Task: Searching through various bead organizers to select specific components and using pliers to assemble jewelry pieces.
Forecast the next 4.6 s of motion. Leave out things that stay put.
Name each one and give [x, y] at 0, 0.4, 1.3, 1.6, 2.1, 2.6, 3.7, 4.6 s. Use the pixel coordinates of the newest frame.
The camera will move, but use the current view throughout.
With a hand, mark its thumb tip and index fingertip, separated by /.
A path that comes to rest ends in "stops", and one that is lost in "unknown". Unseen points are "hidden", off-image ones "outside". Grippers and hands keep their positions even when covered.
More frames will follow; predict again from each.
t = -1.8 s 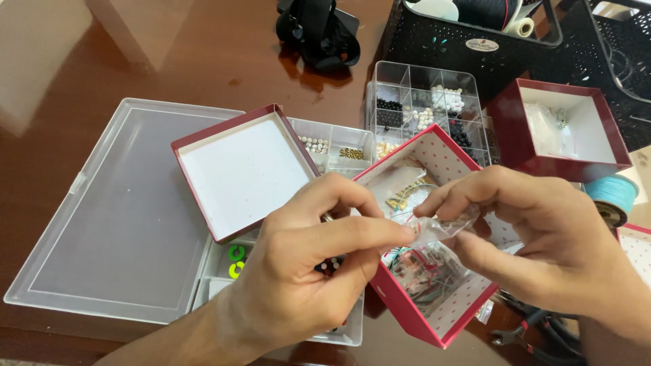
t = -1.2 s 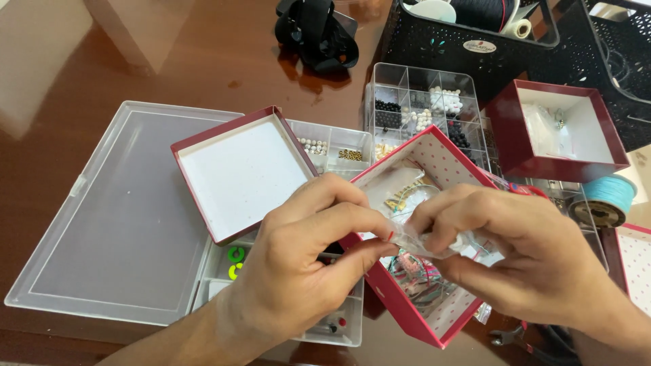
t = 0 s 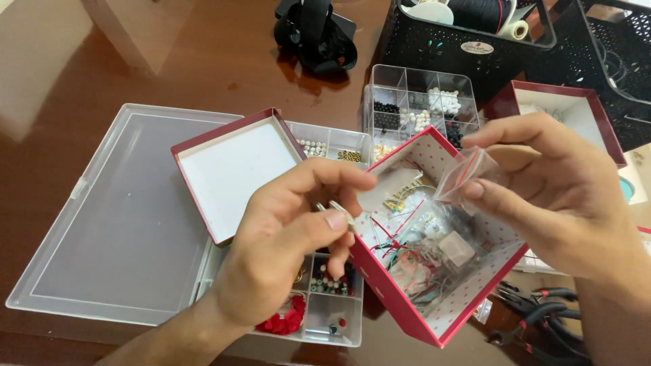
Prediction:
small clear zip bag: [465, 178] [440, 268] [422, 258] [427, 269] [430, 254] [445, 280] [462, 298] [450, 294]
left hand: [338, 217]/[370, 189] [417, 285]/[410, 269] [416, 273]/[402, 251] [411, 275]/[409, 278] [410, 262]/[404, 252] [420, 288]/[418, 276] [432, 303]/[429, 292] [428, 301]/[428, 292]
right hand: [468, 190]/[469, 148] [435, 283]/[444, 275] [439, 249]/[431, 259] [424, 284]/[443, 275] [435, 264]/[442, 258] [459, 284]/[447, 224] [488, 317]/[471, 280] [501, 288]/[471, 269]

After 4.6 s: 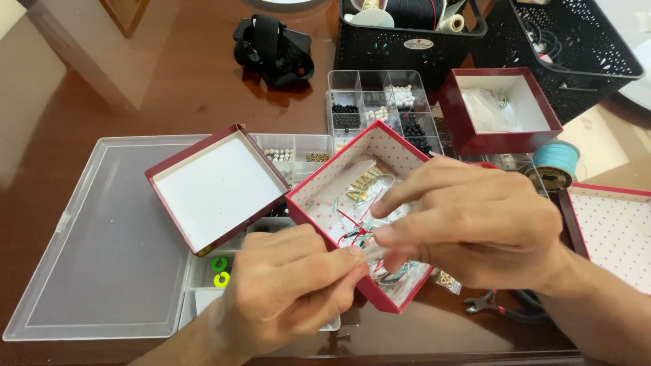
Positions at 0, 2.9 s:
left hand: [361, 265]/[360, 258] [302, 190]/[322, 184]
right hand: [406, 241]/[383, 230] [579, 242]/[570, 210]

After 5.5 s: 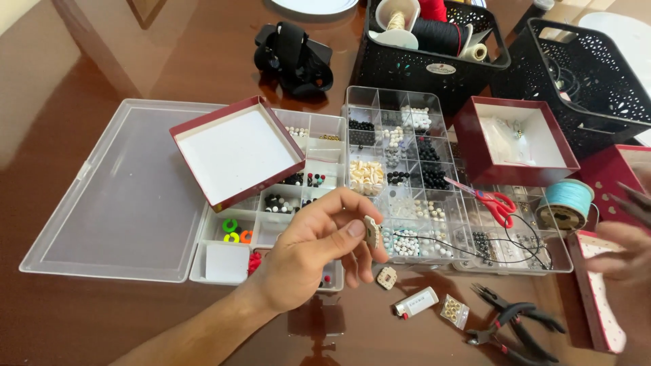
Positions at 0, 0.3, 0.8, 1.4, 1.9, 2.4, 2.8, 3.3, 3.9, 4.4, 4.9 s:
black-handled needle-nose pliers: [636, 203] [576, 223] [504, 305] [497, 299] [499, 304] [484, 309] [486, 308] [462, 324] [487, 309] [483, 324] [481, 337]
cream square pendant: [371, 233] [395, 240] [409, 271] [409, 273] [412, 282] [409, 281] [405, 271] [414, 292] [411, 292] [406, 299] [410, 298]
left hand: [365, 225]/[377, 226] [386, 231]/[405, 229] [401, 261]/[420, 262] [400, 262]/[416, 261] [406, 277]/[417, 269] [407, 276]/[414, 272] [411, 275]/[409, 266] [420, 300]/[421, 283] [417, 306]/[420, 280] [417, 311]/[415, 293] [414, 313]/[412, 298]
right hand: outside [596, 247]/[577, 180] [513, 317]/[499, 289] [501, 313]/[487, 286] [499, 315]/[486, 293] [487, 321]/[472, 307] [455, 317]/[440, 281] [445, 313]/[449, 300] [457, 319]/[448, 297] [442, 329]/[442, 303] [436, 327]/[433, 301]

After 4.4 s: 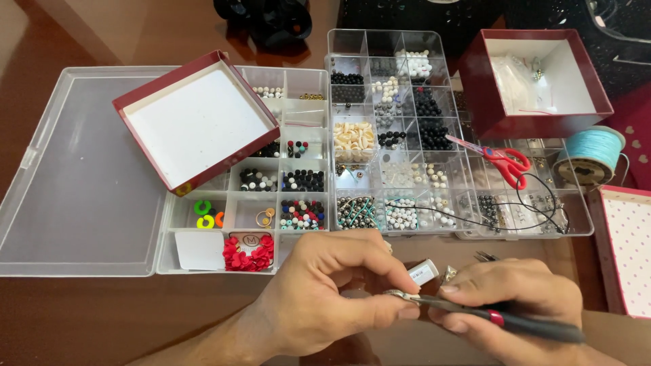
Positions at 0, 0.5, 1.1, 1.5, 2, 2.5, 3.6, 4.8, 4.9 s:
black-handled needle-nose pliers: [496, 318] [493, 333] [477, 275] [473, 334] [470, 278] [476, 325] [507, 273] [485, 284] [486, 285]
cream square pendant: [403, 297] [407, 297] [403, 274] [411, 294] [406, 277] [403, 278] [347, 214] [383, 263] [382, 263]
left hand: [416, 311]/[413, 290] [411, 316]/[410, 295] [408, 288]/[412, 264] [409, 306]/[409, 291] [407, 288]/[406, 274] [409, 293]/[412, 274] [348, 227]/[340, 221] [383, 256]/[383, 253] [385, 255]/[383, 252]
right hand: [447, 324]/[447, 293] [440, 319]/[436, 292] [460, 277]/[443, 277] [436, 315]/[447, 297] [458, 277]/[440, 282] [433, 307]/[442, 283] [480, 277]/[463, 260] [454, 288]/[441, 260] [455, 290]/[441, 264]

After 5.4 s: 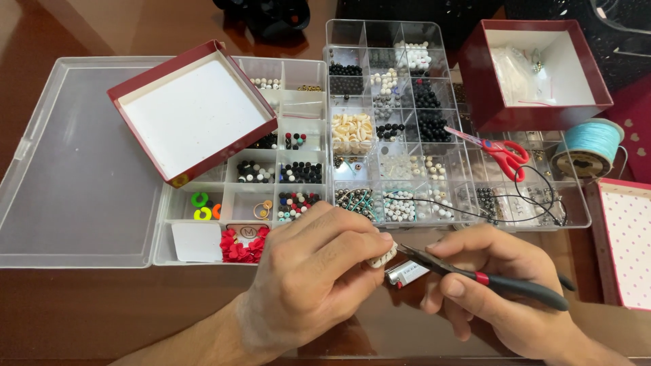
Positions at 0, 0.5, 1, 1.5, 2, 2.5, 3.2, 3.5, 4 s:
black-handled needle-nose pliers: [481, 279] [489, 273] [489, 280] [476, 307] [488, 306] [477, 274] [485, 300] [487, 275] [495, 290]
cream square pendant: [384, 255] [402, 257] [398, 252] [399, 272] [410, 276] [408, 271] [408, 268] stops
left hand: [387, 248]/[385, 244] [415, 287]/[400, 253] [395, 260]/[401, 242] [400, 273]/[404, 266] [409, 281]/[412, 268] [415, 284]/[417, 265] [406, 276]/[413, 259] [411, 276]/[414, 255] [407, 277]/[410, 261]
right hand: [449, 284]/[439, 257] [456, 277]/[444, 249] [454, 284]/[445, 257] [434, 304]/[431, 272] [444, 309]/[441, 276] [459, 282]/[443, 271] [440, 301]/[441, 271] [458, 284]/[449, 272] [454, 299]/[454, 267]

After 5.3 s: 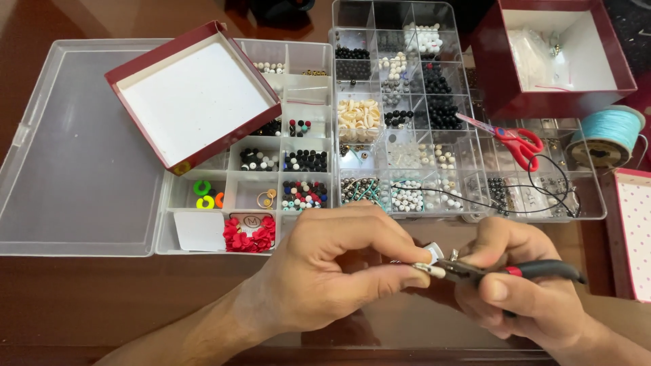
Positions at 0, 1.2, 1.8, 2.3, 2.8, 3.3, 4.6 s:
black-handled needle-nose pliers: [507, 274] [520, 288] [490, 295] [519, 283] [493, 282] [512, 267] [505, 284]
cream square pendant: [428, 269] [431, 263] [413, 258] [427, 264] [417, 260] [424, 256] [420, 270]
left hand: [421, 278]/[424, 260] [408, 256]/[419, 251] [401, 252]/[424, 236] [412, 315]/[419, 273] [405, 257]/[401, 240] [417, 277]/[408, 224] [426, 283]/[419, 262]
right hand: [489, 285]/[474, 271] [487, 302]/[483, 272] [449, 300]/[451, 274] [471, 282]/[481, 255] [454, 285]/[454, 265] [475, 270]/[477, 253] [472, 295]/[471, 274]

